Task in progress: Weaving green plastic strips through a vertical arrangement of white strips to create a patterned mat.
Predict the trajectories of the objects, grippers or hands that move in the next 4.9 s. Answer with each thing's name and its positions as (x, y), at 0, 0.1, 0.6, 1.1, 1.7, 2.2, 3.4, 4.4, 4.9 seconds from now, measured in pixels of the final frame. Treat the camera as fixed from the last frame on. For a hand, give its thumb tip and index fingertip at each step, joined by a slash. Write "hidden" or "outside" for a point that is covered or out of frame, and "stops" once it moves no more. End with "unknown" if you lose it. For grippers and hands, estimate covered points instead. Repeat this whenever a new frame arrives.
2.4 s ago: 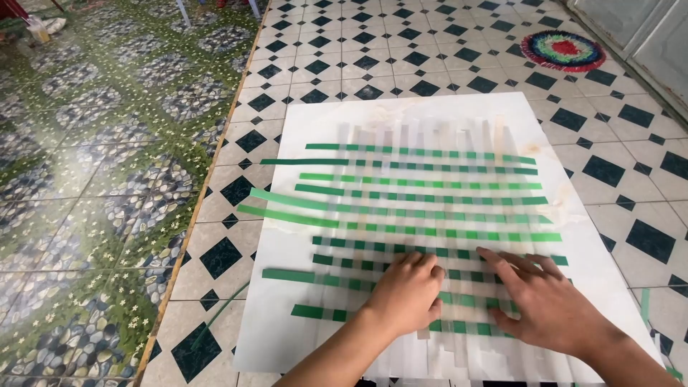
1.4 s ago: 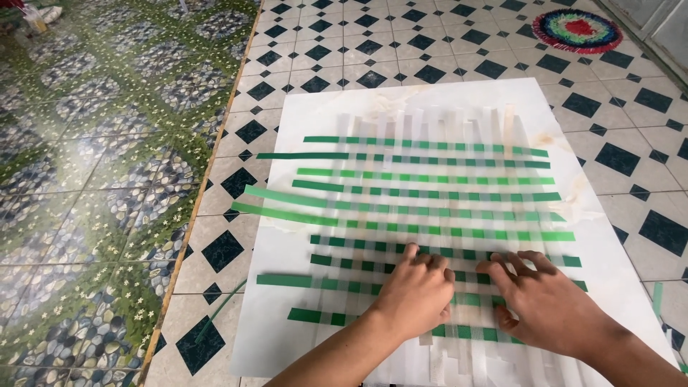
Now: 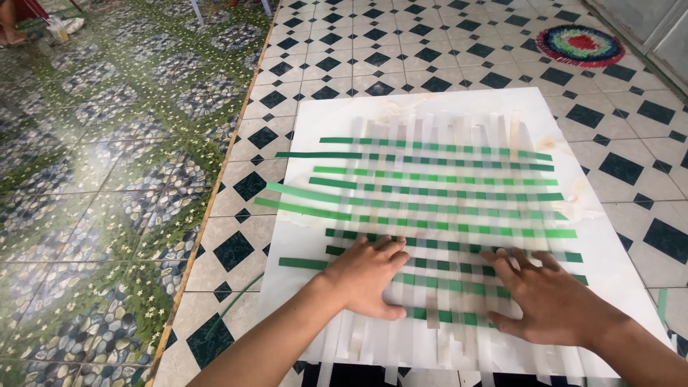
left hand: (402, 316)/(405, 258) (402, 324)/(408, 260) (397, 306)/(405, 262) (411, 298)/(414, 257) (427, 308)/(411, 254) (314, 254)/(338, 230) (307, 382)/(326, 373) (309, 294)/(313, 323) (303, 296)/(317, 308)
right hand: (484, 318)/(483, 256) (482, 328)/(481, 256) (496, 325)/(477, 259) (475, 299)/(487, 249) (452, 309)/(480, 254) stops

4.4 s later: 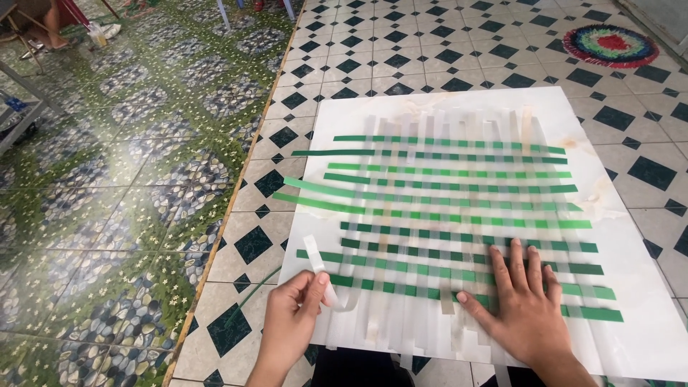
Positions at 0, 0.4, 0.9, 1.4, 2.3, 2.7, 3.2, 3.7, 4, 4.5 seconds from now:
left hand: (325, 277)/(328, 305) (320, 275)/(333, 288) unknown

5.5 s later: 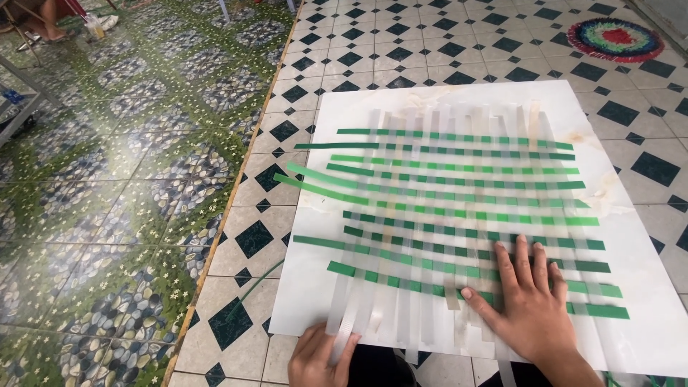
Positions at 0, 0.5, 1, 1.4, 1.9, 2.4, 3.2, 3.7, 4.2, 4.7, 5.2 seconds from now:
left hand: (357, 335)/(345, 320) (325, 345)/(326, 380) (310, 335)/(329, 382) (370, 293)/(368, 264) (366, 252)/(357, 218) (346, 216)/(355, 209) (408, 233)/(383, 203) (408, 240)/(382, 205) (408, 234)/(383, 206) (280, 273)/(293, 261) (265, 283)/(288, 278)
right hand: (468, 294)/(500, 245) (467, 294)/(500, 244) (466, 295)/(500, 243) (466, 294)/(498, 244) (468, 295)/(500, 242) (467, 297)/(499, 242) (471, 292)/(497, 242) (499, 257)/(533, 218) (500, 258)/(535, 220) (498, 253)/(536, 221) (488, 253)/(532, 226)

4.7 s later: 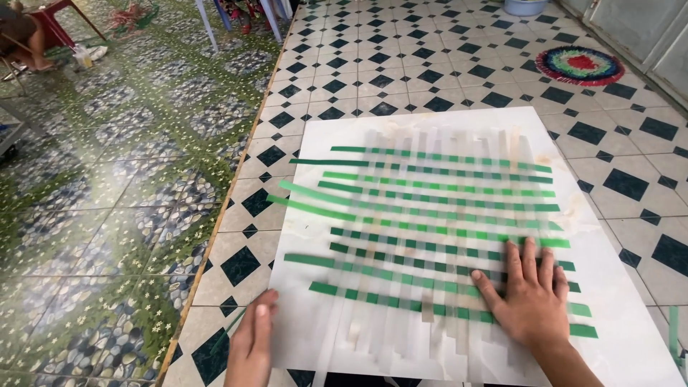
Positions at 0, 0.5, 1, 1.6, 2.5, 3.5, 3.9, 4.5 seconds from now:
left hand: (259, 303)/(274, 290) (245, 314)/(270, 307) (249, 317)/(270, 310) (249, 316)/(267, 308) (255, 311)/(269, 308) (264, 311)/(275, 306) (273, 311)/(280, 306) (289, 319)/(294, 307)
right hand: (476, 274)/(511, 240) (467, 274)/(507, 246) (470, 272)/(504, 238) (474, 269)/(505, 236) (680, 321)/(644, 322) (418, 362)/(427, 324) (412, 365)/(426, 327) (493, 320)/(485, 294)

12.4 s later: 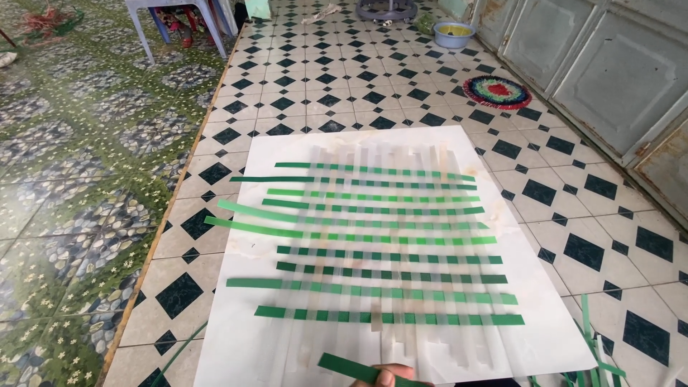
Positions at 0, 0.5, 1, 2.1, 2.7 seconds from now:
green plastic strip: hidden hidden (587, 372) (561, 367) (554, 355)

